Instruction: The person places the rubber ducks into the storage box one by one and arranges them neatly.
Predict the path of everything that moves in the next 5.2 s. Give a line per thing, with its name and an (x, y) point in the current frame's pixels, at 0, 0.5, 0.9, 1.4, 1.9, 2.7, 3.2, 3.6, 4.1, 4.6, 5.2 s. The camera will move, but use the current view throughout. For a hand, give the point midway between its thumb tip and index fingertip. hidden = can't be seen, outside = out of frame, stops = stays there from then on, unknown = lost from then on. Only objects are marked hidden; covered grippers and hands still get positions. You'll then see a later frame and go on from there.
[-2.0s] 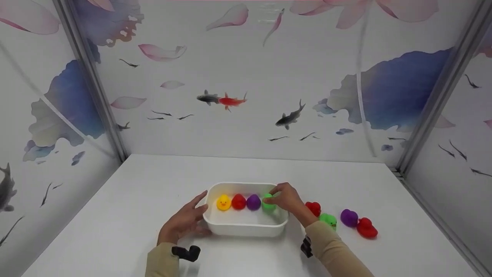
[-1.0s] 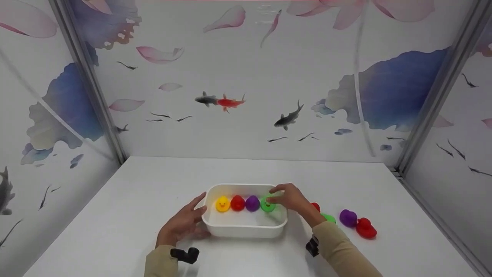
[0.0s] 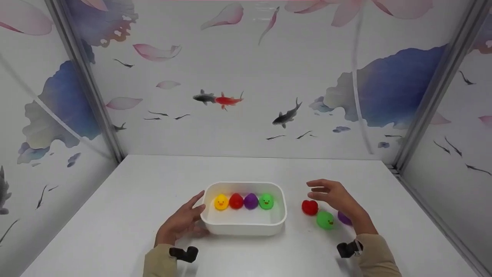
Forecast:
red rubber duck: (310, 207) (310, 207) (309, 207) (309, 207) (308, 199) (291, 194) (265, 190) (248, 191) (236, 201) (225, 209) (221, 215)
right hand: (310, 189) (313, 197) (313, 203) (313, 204) (310, 197) (293, 192) (267, 189) (250, 190) (237, 198) (226, 206) (222, 211)

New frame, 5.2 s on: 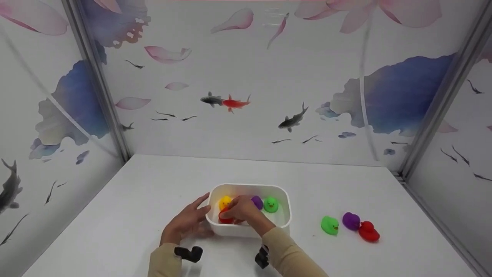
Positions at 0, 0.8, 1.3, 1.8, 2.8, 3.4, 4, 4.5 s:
green rubber duck: (330, 225) (330, 225) (330, 225) (330, 225) (330, 225) (329, 225) (327, 226) (319, 211)
right hand: (227, 213) (229, 214) (227, 212) (250, 196) (320, 210) (333, 218) (331, 222) (323, 208)

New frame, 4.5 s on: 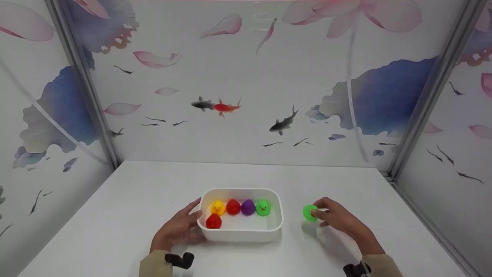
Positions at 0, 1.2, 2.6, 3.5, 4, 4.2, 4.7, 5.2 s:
green rubber duck: (311, 213) (262, 197) (234, 220) stops
right hand: (314, 210) (263, 195) (235, 215) (234, 218) (243, 205) (249, 200) (286, 199) (334, 189)

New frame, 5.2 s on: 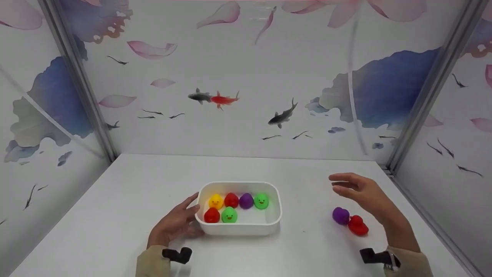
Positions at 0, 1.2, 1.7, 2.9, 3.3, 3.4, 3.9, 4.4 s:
purple rubber duck: (341, 215) (341, 215) (340, 217) (339, 205) (327, 196) (321, 194) (288, 187) (264, 200)
right hand: (334, 183) (349, 206) (346, 210) (342, 203) (330, 193) (324, 190) (290, 185) (266, 198)

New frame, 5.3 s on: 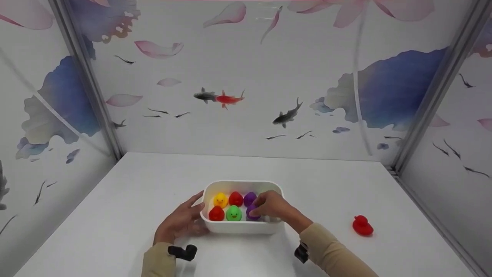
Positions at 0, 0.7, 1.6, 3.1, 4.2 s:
right hand: (254, 210) (259, 204) (349, 199) (361, 217) (357, 219)

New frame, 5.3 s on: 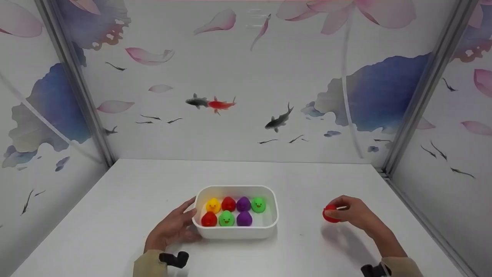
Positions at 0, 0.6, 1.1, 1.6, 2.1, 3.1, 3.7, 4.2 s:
red rubber duck: (332, 214) (316, 214) (300, 213) (285, 207) (275, 204) (265, 211) (261, 216) (260, 218)
right hand: (329, 210) (315, 210) (300, 209) (285, 204) (275, 201) (268, 208) (265, 213) (264, 216)

